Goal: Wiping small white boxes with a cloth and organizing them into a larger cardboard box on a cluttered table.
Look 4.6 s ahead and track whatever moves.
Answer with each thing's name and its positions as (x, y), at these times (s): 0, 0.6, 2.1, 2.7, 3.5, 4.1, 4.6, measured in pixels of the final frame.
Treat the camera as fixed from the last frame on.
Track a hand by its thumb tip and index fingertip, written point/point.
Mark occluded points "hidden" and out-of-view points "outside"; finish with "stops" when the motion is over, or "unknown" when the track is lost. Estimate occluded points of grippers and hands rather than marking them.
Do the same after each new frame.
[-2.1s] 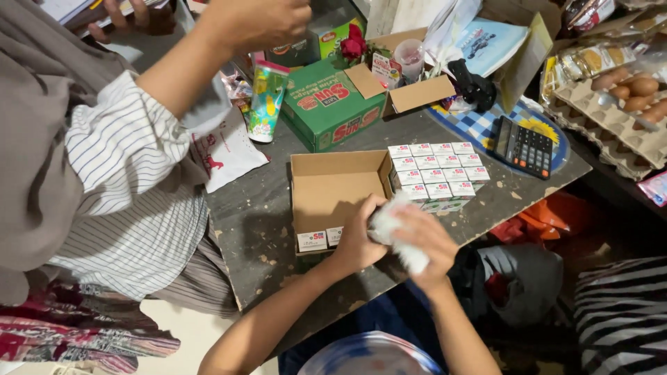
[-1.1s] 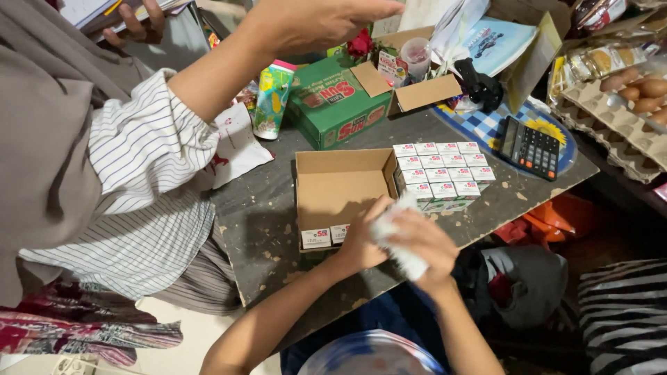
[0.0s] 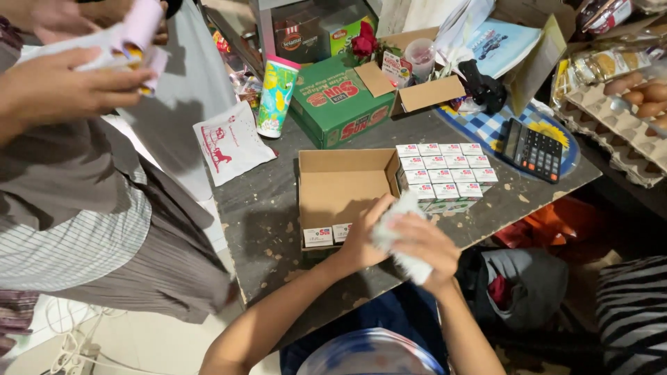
white fluffy cloth: (399, 233) (458, 205) (396, 215) (375, 234) (371, 241) (365, 280) (401, 212)
small white and green carton: (378, 233) (372, 198) (379, 226) (388, 206) (382, 206) (373, 203) (383, 227)
left hand: (402, 242)/(401, 214) (365, 176)/(382, 186) (380, 187)/(381, 202) (375, 184)/(378, 197) (369, 185)/(376, 197) (376, 190)/(375, 190) (384, 191)/(387, 201)
right hand: (395, 243)/(387, 245) (458, 209)/(462, 202) (395, 224)/(389, 219) (369, 259)/(366, 257) (375, 273)/(364, 261) (374, 301)/(365, 302) (402, 216)/(396, 211)

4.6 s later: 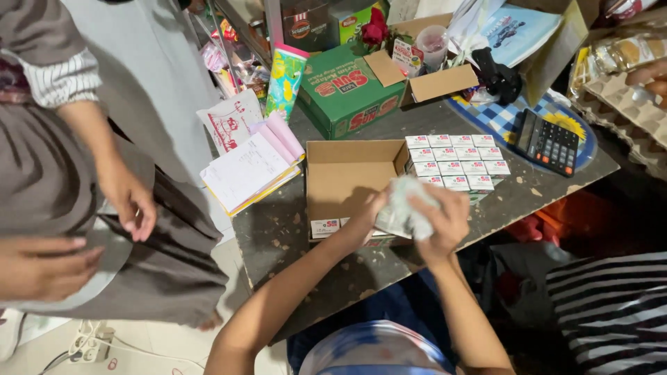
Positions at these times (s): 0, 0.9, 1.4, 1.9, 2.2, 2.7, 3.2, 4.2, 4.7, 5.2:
white fluffy cloth: (409, 204) (416, 209) (407, 226) (389, 226) (403, 212) (397, 210) (393, 252) (393, 211) (376, 234) (377, 231)
small white and green carton: (390, 219) (397, 223) (388, 208) (390, 197) (387, 220) (381, 218) (392, 202) (393, 213) (392, 198) (393, 198)
left hand: (391, 183)/(394, 192) (400, 188)/(406, 206) (392, 182)/(403, 195) (388, 181)/(394, 201) (393, 188)/(401, 205) (387, 180)/(394, 197) (384, 179)/(387, 195) (387, 182)/(397, 202) (386, 179)/(391, 199) (387, 178)/(390, 196)
right hand: (409, 208)/(403, 203) (416, 213)/(408, 211) (413, 231)/(403, 229) (394, 254)/(385, 246) (401, 236)/(394, 234) (397, 224)/(389, 227) (408, 258)/(407, 258) (401, 229)/(394, 221) (392, 248)/(382, 238) (390, 247)/(382, 239)

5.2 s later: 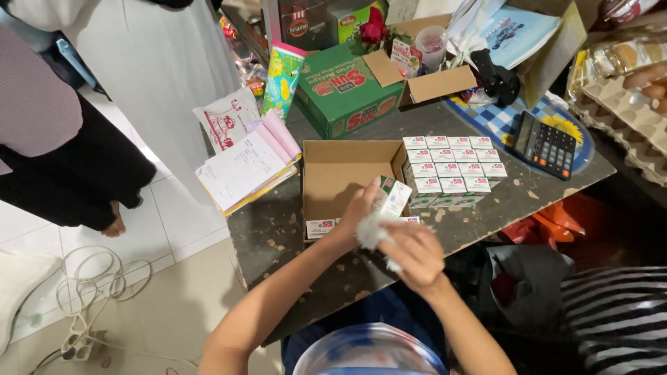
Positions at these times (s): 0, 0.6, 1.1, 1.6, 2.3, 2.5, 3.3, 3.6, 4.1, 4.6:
white fluffy cloth: (375, 232) (399, 204) (401, 211) (377, 232) (407, 206) (382, 228) (371, 241) (403, 213) (380, 235) (383, 236)
small white and green carton: (392, 199) (388, 220) (389, 222) (395, 199) (392, 221) (398, 201) (390, 203) (391, 221) (399, 203) (400, 206)
left hand: (385, 179)/(389, 197) (387, 183)/(395, 207) (388, 185)/(396, 205) (383, 183)/(386, 200) (391, 186)/(395, 201) (387, 184)/(389, 199) (386, 181)/(395, 202) (397, 187)/(403, 204) stops
right hand: (387, 248)/(380, 240) (409, 230)/(401, 212) (410, 241)/(401, 224) (392, 255)/(385, 241) (410, 240)/(406, 221) (392, 257)/(388, 241) (380, 264)/(374, 255) (404, 241)/(400, 229) (392, 259)/(387, 247) (393, 257)/(391, 248)

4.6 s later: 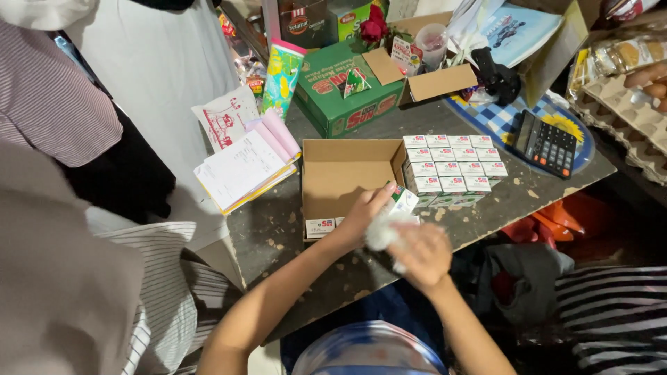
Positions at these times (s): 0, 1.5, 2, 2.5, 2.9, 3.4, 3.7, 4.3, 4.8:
white fluffy cloth: (382, 233) (372, 242) (382, 235) (411, 215) (403, 214) (405, 217) (395, 220) (394, 222) (460, 195)
small white and green carton: (400, 203) (398, 206) (400, 205) (391, 221) (389, 224) (388, 226) (386, 226) (397, 202) (383, 194)
left hand: (396, 186)/(399, 204) (393, 188)/(397, 207) (399, 186)/(404, 205) (397, 195)/(400, 201) (410, 192)/(411, 202) (401, 196)/(403, 210) (401, 192)/(400, 204) (397, 190)/(410, 182) (389, 188)/(393, 182)
right hand: (393, 254)/(391, 245) (386, 265)/(378, 250) (392, 260)/(388, 244) (412, 248)/(409, 228) (407, 245)/(402, 228) (403, 257)/(401, 232) (404, 254)/(396, 234) (399, 248)/(394, 234) (458, 194)/(462, 196)

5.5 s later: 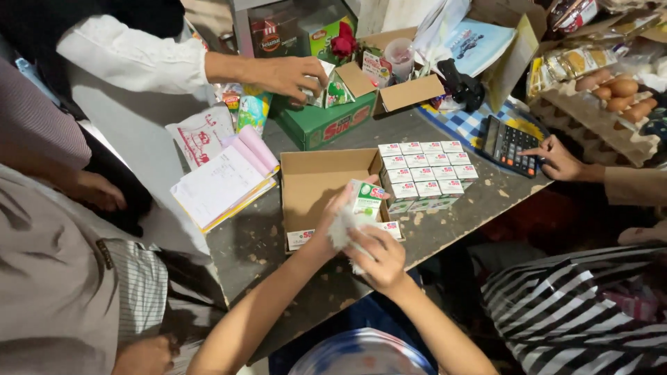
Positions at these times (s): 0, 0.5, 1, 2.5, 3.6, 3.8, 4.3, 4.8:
white fluffy cloth: (349, 231) (367, 217) (378, 203) (380, 211) (380, 228) (357, 236) (371, 215) (355, 216)
small white and green carton: (367, 203) (371, 198) (362, 222) (363, 212) (364, 207) (365, 204) (360, 201) (363, 195)
left hand: (360, 184)/(377, 179) (361, 187)/(377, 184) (364, 188)/(368, 188) (358, 183)/(380, 179) (353, 181)/(378, 176) (349, 182)/(377, 177) (343, 179)/(371, 172) (343, 178)/(371, 172)
right hand: (362, 260)/(352, 246) (369, 247)/(362, 236) (376, 238)/(372, 222) (381, 228)/(378, 221) (374, 240)/(369, 235) (361, 246)/(356, 242) (375, 230)/(367, 222) (366, 238)/(356, 224)

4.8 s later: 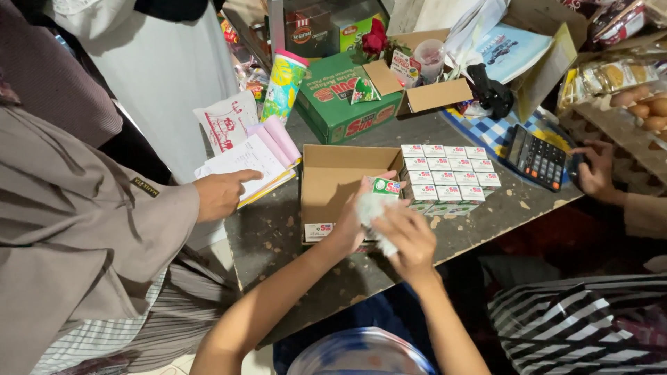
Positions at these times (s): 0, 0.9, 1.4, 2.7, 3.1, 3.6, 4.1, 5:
white fluffy cloth: (375, 215) (372, 234) (385, 224) (400, 223) (412, 215) (408, 218) (419, 208) (413, 206)
small white and green carton: (382, 195) (380, 196) (383, 196) (385, 216) (394, 230) (393, 230) (398, 222) (393, 224)
left hand: (365, 177)/(393, 173) (364, 176)/(392, 173) (369, 176)/(395, 173) (381, 198)/(404, 186) (385, 200)/(404, 188) (386, 201)/(401, 189) (390, 202)/(404, 187) (384, 195)/(401, 184)
right hand: (385, 238)/(375, 223) (388, 242)/(377, 235) (395, 227)/(386, 226) (415, 222)/(403, 219) (422, 220)/(410, 213) (426, 223)/(407, 213) (431, 220)/(417, 210) (425, 220)/(412, 208)

